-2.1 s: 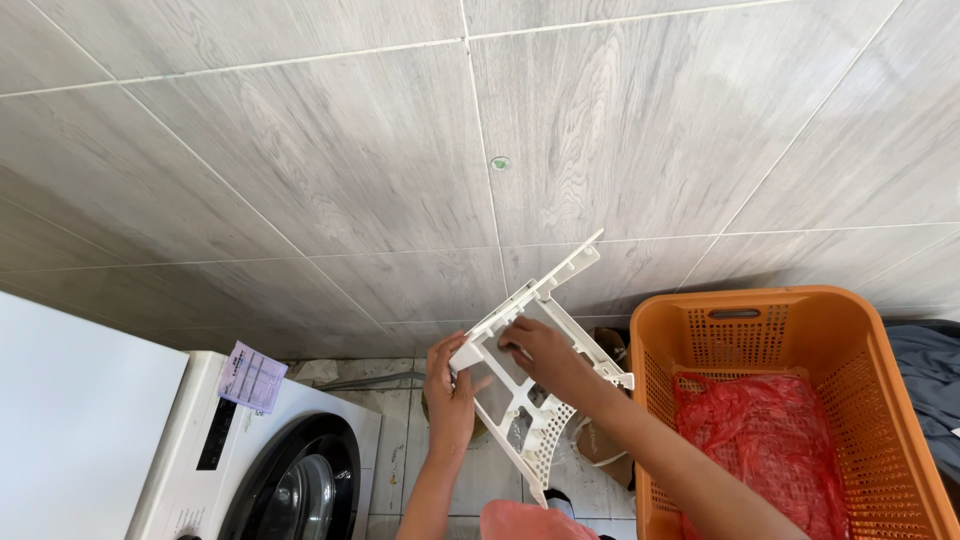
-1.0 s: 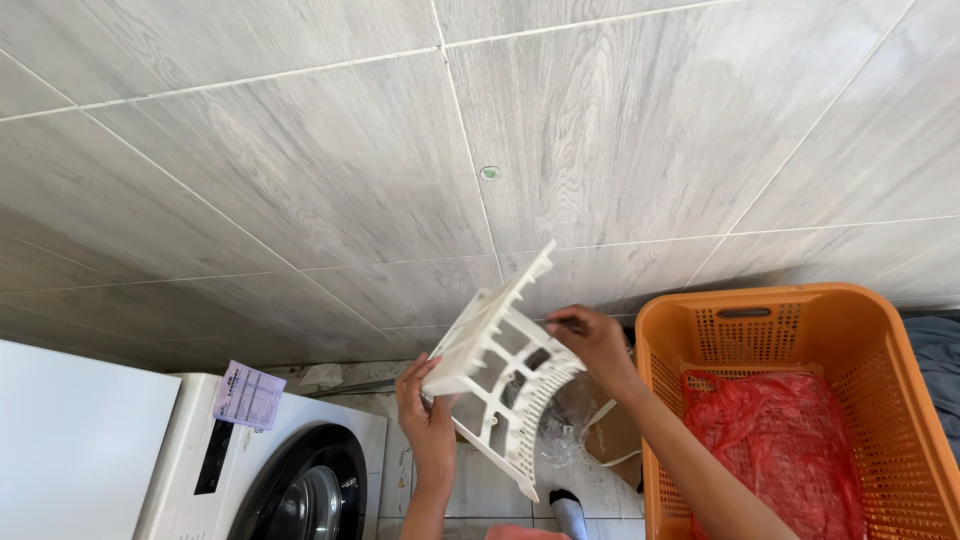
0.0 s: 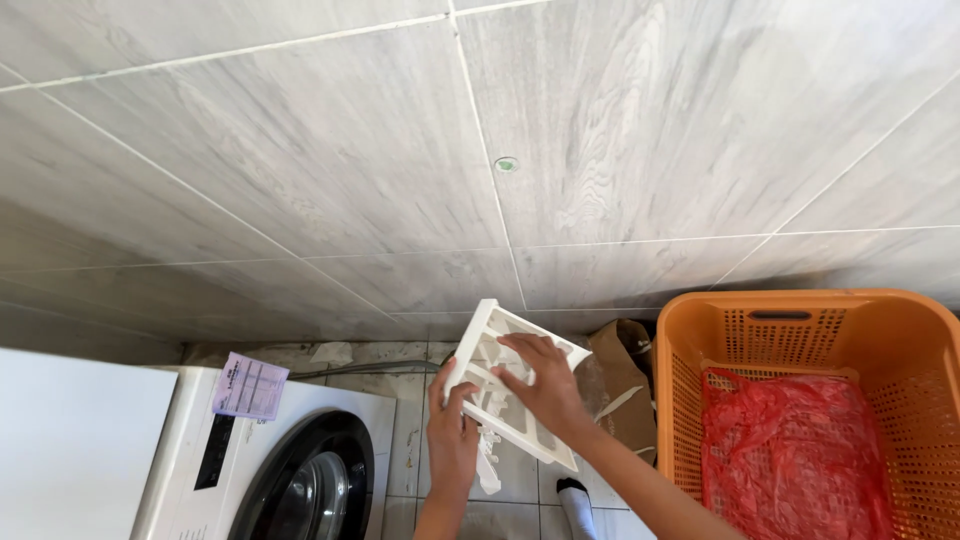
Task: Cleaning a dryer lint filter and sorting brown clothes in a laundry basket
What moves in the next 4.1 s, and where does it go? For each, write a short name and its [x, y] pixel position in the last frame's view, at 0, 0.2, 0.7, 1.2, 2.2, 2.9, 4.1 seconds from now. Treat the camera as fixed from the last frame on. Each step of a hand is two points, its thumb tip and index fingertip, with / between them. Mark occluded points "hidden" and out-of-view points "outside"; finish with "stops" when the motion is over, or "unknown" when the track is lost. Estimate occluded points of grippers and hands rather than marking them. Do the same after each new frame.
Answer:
white plastic lint filter: [510, 382] [522, 383] [531, 394] [533, 393] [521, 404] [524, 388] [529, 389]
left hand: [467, 421]/[478, 393] [484, 419]/[495, 395] [489, 417]/[500, 397] [489, 418]/[502, 396] [476, 420]/[490, 402] [479, 414]/[491, 401] [464, 415]/[482, 395]
right hand: [498, 373]/[504, 343] [495, 365]/[499, 347] [522, 358]/[527, 341] [508, 365]/[516, 340] [554, 355]/[571, 326] [618, 359]/[635, 345] [589, 341]/[592, 337]

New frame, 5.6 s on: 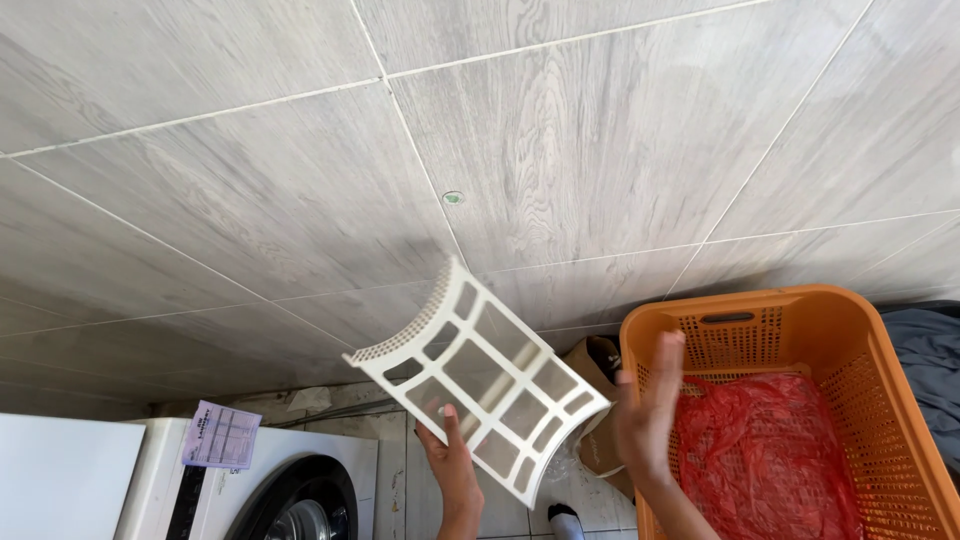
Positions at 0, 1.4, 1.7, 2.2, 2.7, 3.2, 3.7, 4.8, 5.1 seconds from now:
white plastic lint filter: [480, 384] [498, 391] [508, 394] [513, 401] [493, 397] [498, 394] [507, 397] [490, 399] [493, 399]
left hand: [448, 414]/[437, 398] [468, 403]/[464, 389] [460, 402]/[460, 384] [459, 398]/[462, 383] [451, 403]/[459, 392] [444, 411]/[458, 395] [443, 413]/[462, 396] [422, 437]/[442, 407] [414, 443]/[429, 406]
right hand: [618, 374]/[661, 342] [506, 424]/[508, 372] [577, 364]/[588, 330] [588, 355]/[553, 362] [511, 433]/[527, 369] [470, 414]/[470, 363] [453, 436]/[456, 376] [474, 497]/[445, 454] [491, 484]/[485, 472]

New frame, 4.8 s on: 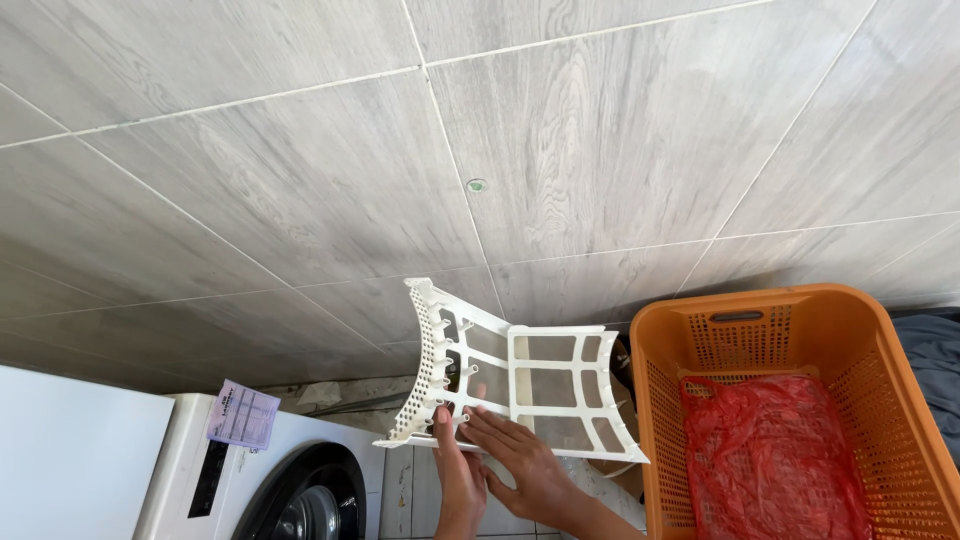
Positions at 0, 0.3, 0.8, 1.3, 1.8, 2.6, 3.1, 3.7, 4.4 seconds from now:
white plastic lint filter: [507, 382] [510, 382] [523, 382] [526, 382] [529, 382] [518, 418] [481, 511] outside outside
left hand: [439, 413]/[458, 388] [431, 419]/[446, 386] [440, 416]/[458, 388] [446, 410]/[467, 378] [430, 403]/[455, 373] [469, 438]/[461, 404] outside/[476, 517] outside outside
right hand: [487, 476]/[461, 431] [503, 464]/[499, 453] [493, 461]/[487, 401] [499, 393]/[516, 338] [552, 454]/[553, 392] [613, 417]/[596, 412] [508, 501]/[488, 494] outside outside

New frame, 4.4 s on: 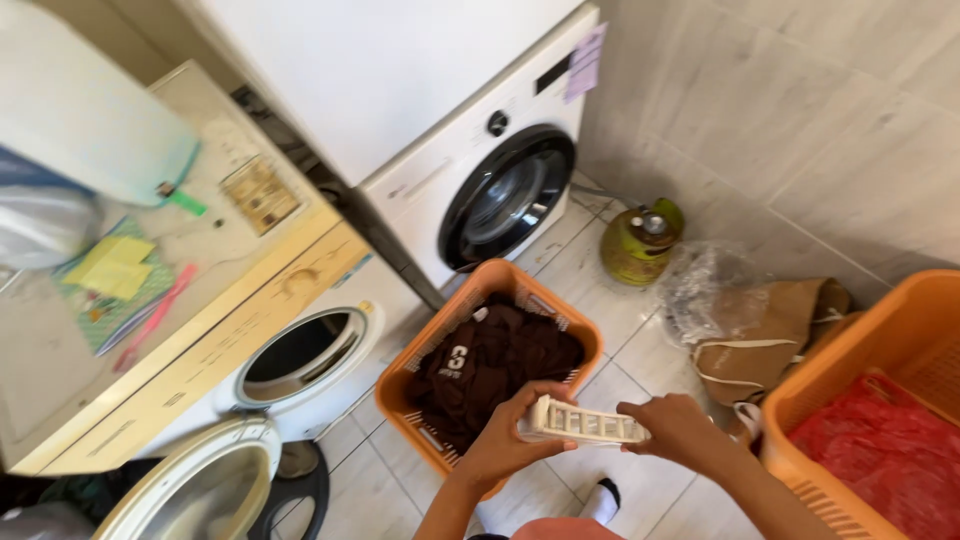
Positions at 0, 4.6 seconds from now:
white plastic lint filter: [585, 424] [398, 424]
left hand: [566, 449]/[568, 407] [362, 430]/[376, 409]
right hand: [631, 451]/[625, 423] [439, 434]/[444, 402]

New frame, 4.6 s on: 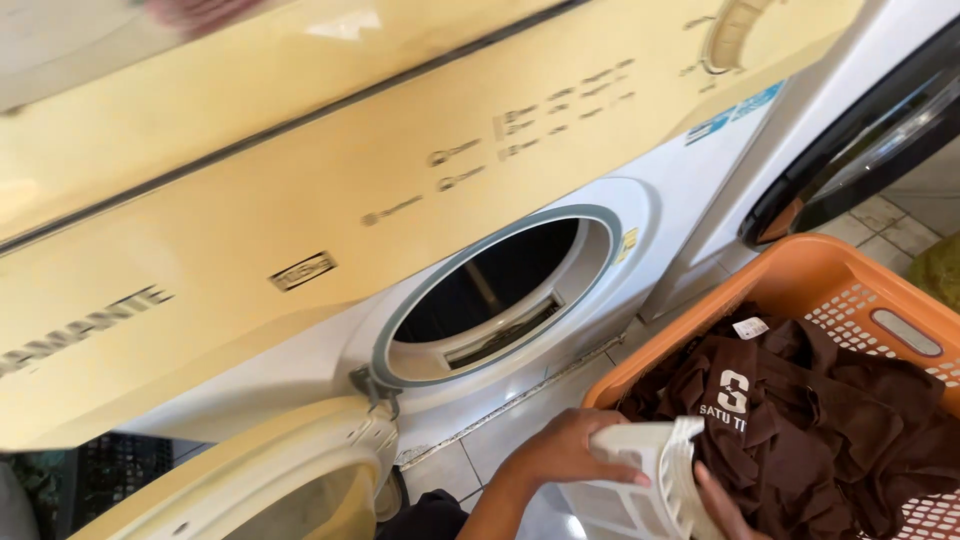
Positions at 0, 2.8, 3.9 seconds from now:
white plastic lint filter: [645, 483] [626, 493] [483, 321]
left hand: [638, 487]/[634, 445] [631, 522]/[633, 491] [493, 362]/[445, 337]
right hand: [694, 516]/[699, 458] [496, 355]/[496, 351] [539, 319]/[510, 286]

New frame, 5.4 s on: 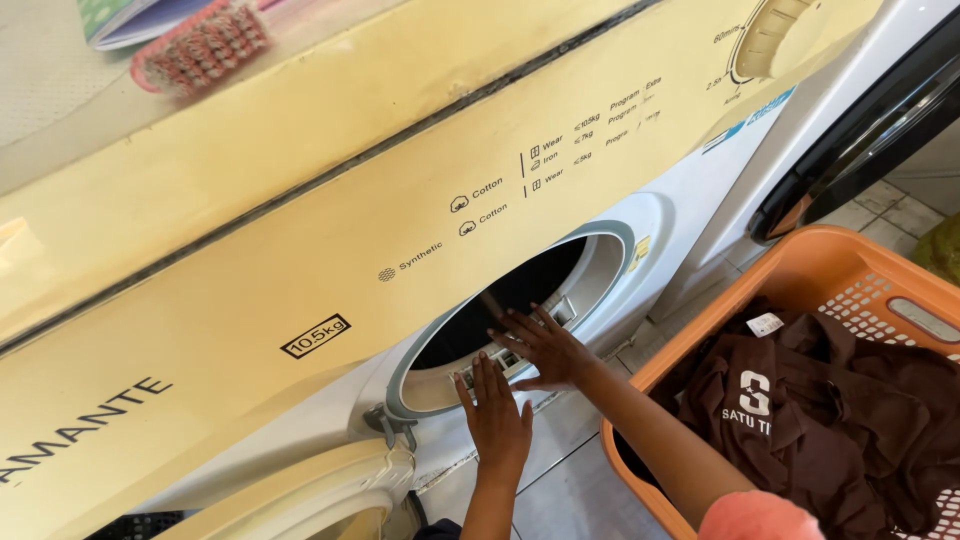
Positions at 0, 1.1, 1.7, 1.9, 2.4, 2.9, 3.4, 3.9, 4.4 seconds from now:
brown clothes with white logo: [810, 420] [810, 420] [768, 446] [795, 459] [909, 507] [907, 500] [786, 453] [789, 445] [823, 425]
left hand: [528, 399]/[491, 364] outside [706, 440]/[686, 396] [734, 430]/[727, 421] [886, 514]/[894, 508] outside/[765, 457] [746, 479]/[714, 427] [765, 471]/[775, 467] [749, 422]/[756, 402]
right hand: [507, 387]/[491, 328] outside/[842, 500] outside outside outside/[877, 502] [920, 525]/[927, 478] [843, 494]/[878, 514] [821, 510]/[799, 498] [848, 499]/[816, 513]

